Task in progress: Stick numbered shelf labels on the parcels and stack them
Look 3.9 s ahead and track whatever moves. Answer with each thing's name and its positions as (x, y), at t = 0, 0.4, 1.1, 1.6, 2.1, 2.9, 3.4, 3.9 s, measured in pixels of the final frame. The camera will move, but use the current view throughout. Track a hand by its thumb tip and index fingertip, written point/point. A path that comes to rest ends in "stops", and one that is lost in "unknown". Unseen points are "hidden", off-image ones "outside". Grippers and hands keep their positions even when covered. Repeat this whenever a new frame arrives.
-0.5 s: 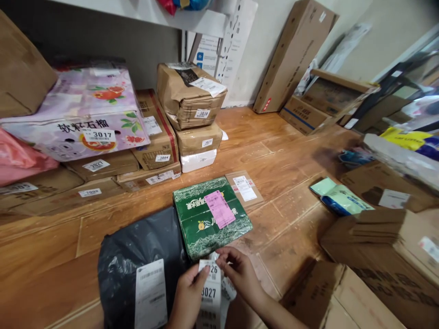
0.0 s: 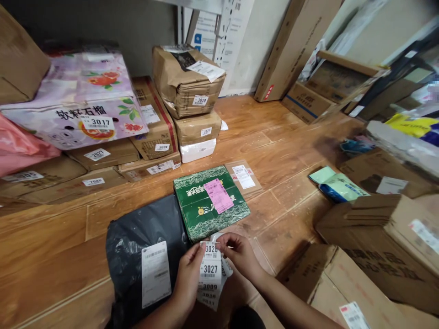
strip of white numbered labels: (211, 274) (219, 294) (203, 309) outside (217, 316) hidden hidden outside
dark gray plastic mailer bag: (147, 259) (147, 259) (147, 259) (147, 259) (147, 259) hidden hidden (148, 117)
left hand: (207, 244)/(211, 245) (218, 273)/(215, 274) (192, 287)/(200, 293) (196, 307)/(198, 312) outside/(186, 304) unknown
right hand: (215, 246)/(218, 246) (215, 251)/(219, 254) (200, 277)/(200, 274) (191, 300)/(192, 302) (178, 292)/(181, 295) unknown

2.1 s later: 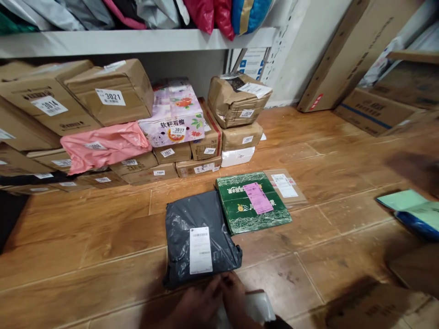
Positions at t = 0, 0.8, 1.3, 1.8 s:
strip of white numbered labels: (252, 309) hidden hidden (141, 200)
dark gray plastic mailer bag: (198, 236) hidden hidden (206, 120)

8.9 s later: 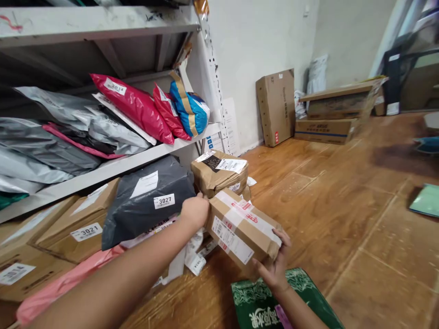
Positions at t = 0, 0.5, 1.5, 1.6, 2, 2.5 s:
strip of white numbered labels: (189, 256) (212, 252) (179, 240) (181, 241) (189, 241) (197, 233)
dark gray plastic mailer bag: (147, 198) (147, 198) (139, 195) stops
small cardboard box with red-and-white tape: (244, 228) (251, 238) (210, 191) (206, 189) (200, 182) (201, 186)
left hand: (201, 205)/(204, 202) (207, 204)/(210, 193) (178, 193)/(188, 185) (181, 194)/(189, 187) (194, 191)/(195, 185) (200, 190)/(196, 177)
right hand: (255, 255)/(272, 232) (265, 264)/(282, 239) (207, 209)/(221, 188) (197, 207)/(212, 185) (199, 204)/(200, 180) (236, 167)/(252, 154)

